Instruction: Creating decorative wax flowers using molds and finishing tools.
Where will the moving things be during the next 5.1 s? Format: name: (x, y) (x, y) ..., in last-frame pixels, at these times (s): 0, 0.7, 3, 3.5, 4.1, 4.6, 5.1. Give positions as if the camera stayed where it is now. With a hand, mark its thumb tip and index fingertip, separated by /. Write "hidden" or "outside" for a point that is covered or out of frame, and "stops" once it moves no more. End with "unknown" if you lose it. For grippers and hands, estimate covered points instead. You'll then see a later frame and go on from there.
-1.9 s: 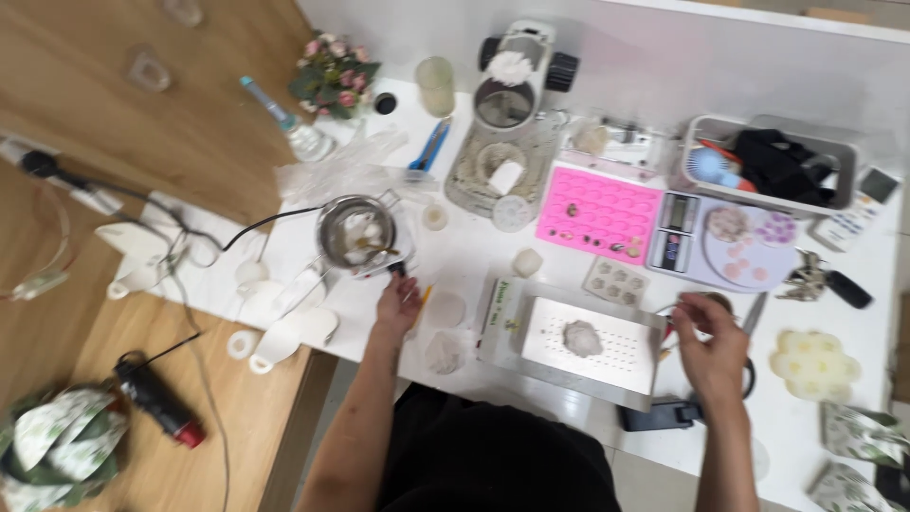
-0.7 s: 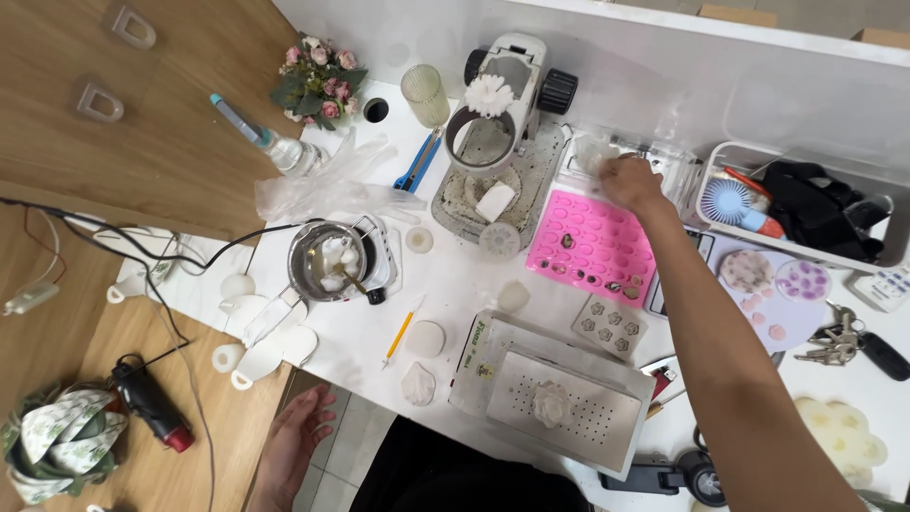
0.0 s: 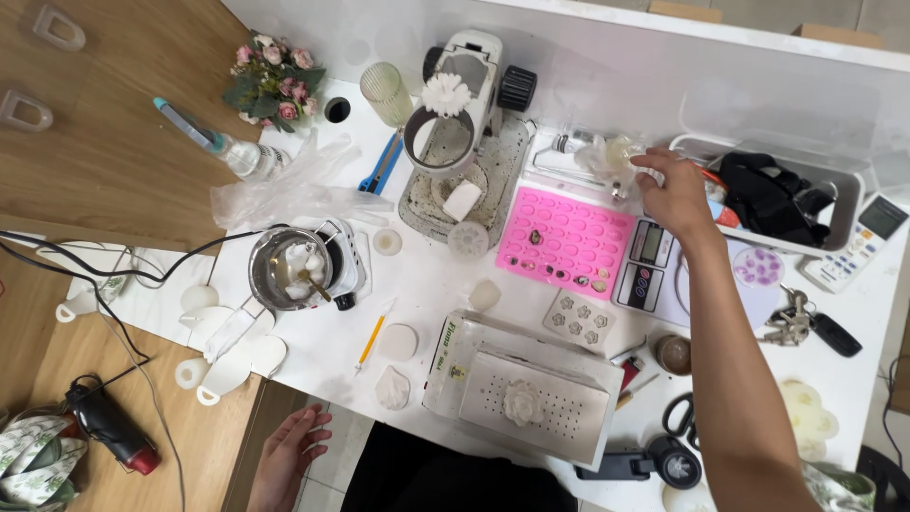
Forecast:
small clear bag of cream-colored pieces: (614, 156) (504, 316) stops
left hand: (309, 411)/(321, 408) (316, 427)/(329, 414) outside outside outside outside outside
right hand: (642, 178)/(633, 160) (626, 374)/(620, 358) unknown

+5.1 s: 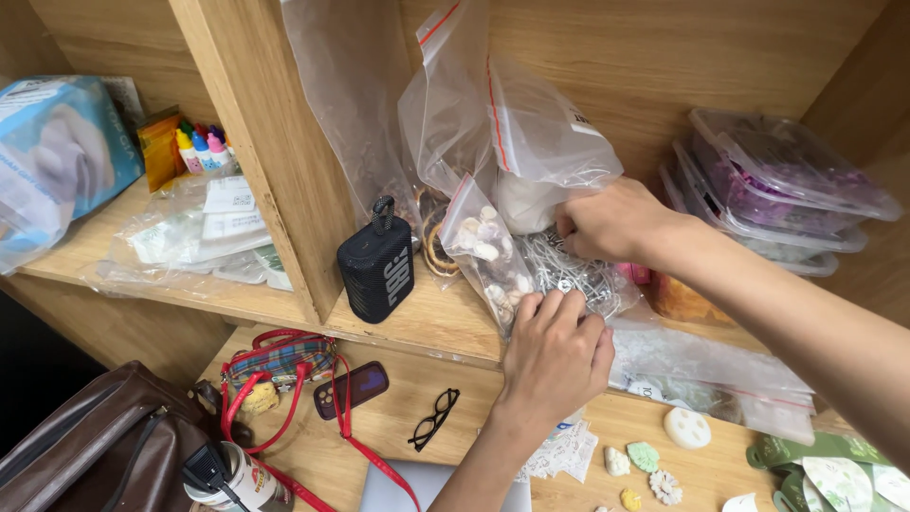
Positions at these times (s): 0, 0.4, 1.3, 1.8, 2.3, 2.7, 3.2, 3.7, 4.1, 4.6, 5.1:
large zip bag of white material: (543, 159) (566, 164) (566, 164) hidden hidden hidden hidden hidden hidden hidden hidden
left hand: (606, 334)/(593, 335) (603, 336)/(590, 321) (608, 351)/(593, 314) outside outside unknown
right hand: (580, 251)/(567, 236) (585, 244)/(589, 234) (752, 354)/(711, 348) outside unknown

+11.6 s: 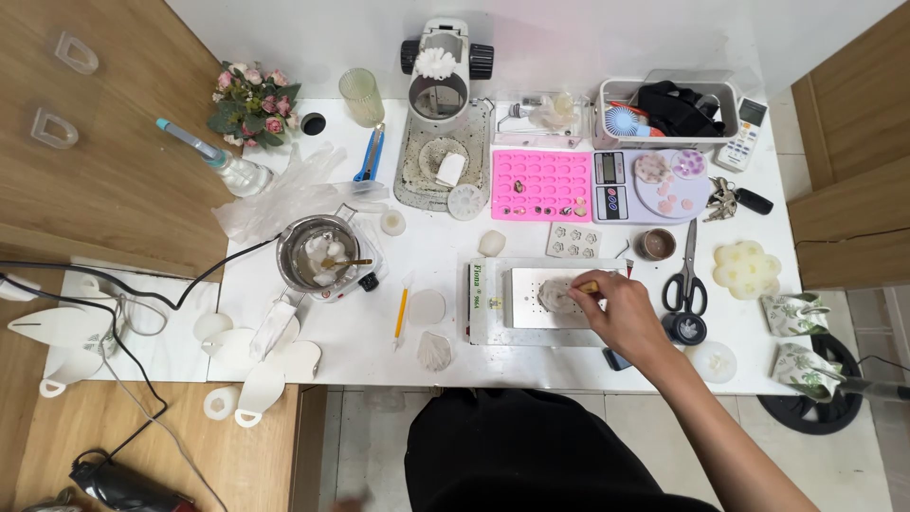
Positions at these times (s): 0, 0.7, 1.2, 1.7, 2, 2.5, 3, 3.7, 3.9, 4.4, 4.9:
white wax flower: (556, 296) (548, 285) (545, 287) (548, 281) (495, 282) (428, 283) (380, 284) (398, 302) (423, 279) (450, 247) (461, 246)
wooden-handled awl: (586, 287) (576, 271) (570, 276) (594, 267) (602, 270) (645, 265) (607, 274) (591, 283) (585, 281) (579, 279) (576, 279)
thin yellow craft knife: (401, 313) (401, 313) (401, 313) (401, 313) (401, 313) (401, 313) (401, 313) (386, 332) (383, 336) (367, 349) (367, 349)
left hand: (341, 484)/(338, 475) (551, 308)/(542, 268) (548, 306)/(540, 269) (557, 302)/(530, 241) (549, 275)/(533, 219) (401, 298)/(399, 283) (407, 290)/(368, 293) (410, 291)/(397, 295) (410, 282)/(410, 281) (446, 257)/(464, 239) (454, 249)/(474, 244)
right hand: (572, 290)/(577, 285) (560, 277)/(565, 274) (556, 281)/(562, 275) (587, 264)/(586, 264) (620, 262)/(603, 264) (667, 262)/(652, 262) (626, 267)/(612, 268) (608, 278)/(595, 279) (603, 274)/(589, 275) (598, 284)/(592, 265) (587, 286)/(586, 266)

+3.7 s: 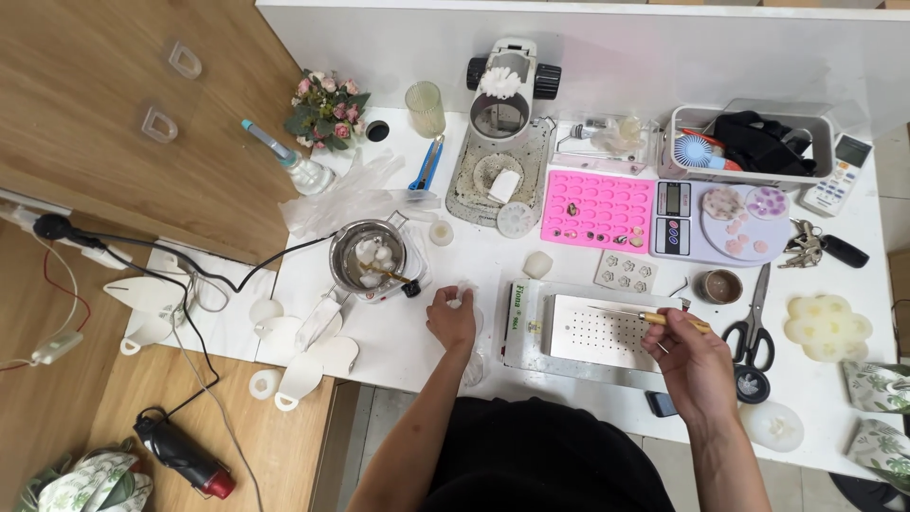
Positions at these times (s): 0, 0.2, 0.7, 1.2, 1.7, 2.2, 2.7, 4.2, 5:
white wax flower: (455, 300) (484, 282) (518, 248) (530, 248) (577, 282) (610, 298) (617, 310) (581, 238) (579, 234)
wooden-handled awl: (658, 319) (657, 317) (724, 367) (744, 390) (638, 336) hidden hidden (782, 325) (712, 294)
thin yellow craft knife: (438, 324) (436, 327) (419, 334) stops
left hand: (469, 292)/(456, 294) (471, 283)/(471, 282) (512, 258)/(533, 245) (522, 252)/(543, 249) (601, 323)/(591, 241) (634, 341)/(633, 251) (650, 357)/(641, 259) (537, 223)/(582, 217) (542, 220)/(577, 205)
right hand: (679, 317)/(663, 315) (673, 311)/(658, 309) (666, 311)/(663, 291) (654, 310)/(656, 290) (632, 311)/(629, 295) (639, 298)/(615, 277) (630, 326)/(612, 280) (598, 267)/(609, 264) (590, 261)/(600, 246)

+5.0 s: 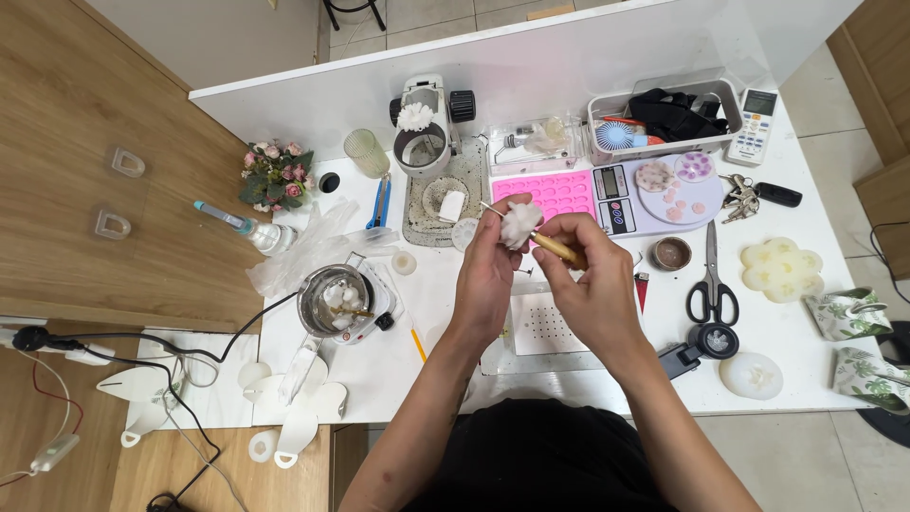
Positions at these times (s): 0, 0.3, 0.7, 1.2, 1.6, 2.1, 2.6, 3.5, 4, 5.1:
white wax flower: (520, 223) (523, 219) (446, 213) (466, 205) (483, 211) (462, 224) (458, 229) (475, 224) (507, 242) (474, 220)
wooden-handled awl: (549, 245) (561, 242) (637, 243) (621, 230) (621, 230) hidden hidden hidden hidden hidden
short white candle wick: hidden hidden hidden (574, 209) (512, 220) (510, 221) (508, 247) (496, 240) hidden (490, 234)
left hand: (488, 218)/(521, 198) (501, 216)/(530, 199) (415, 212)/(457, 193) (428, 209)/(477, 185) (444, 221)/(491, 188) (421, 227)/(475, 199) (416, 227)/(476, 206) (456, 233)/(481, 207) (511, 251)/(516, 212) (442, 211)/(489, 193)
right hand: (538, 246)/(545, 231) (549, 250)/(556, 233) (635, 256)/(640, 252) (581, 212)/(579, 203) (507, 229)/(516, 210) (521, 232)/(512, 223) (481, 238)/(479, 234) (498, 241)/(500, 238) (527, 250)/(518, 241) (500, 236)/(504, 229)

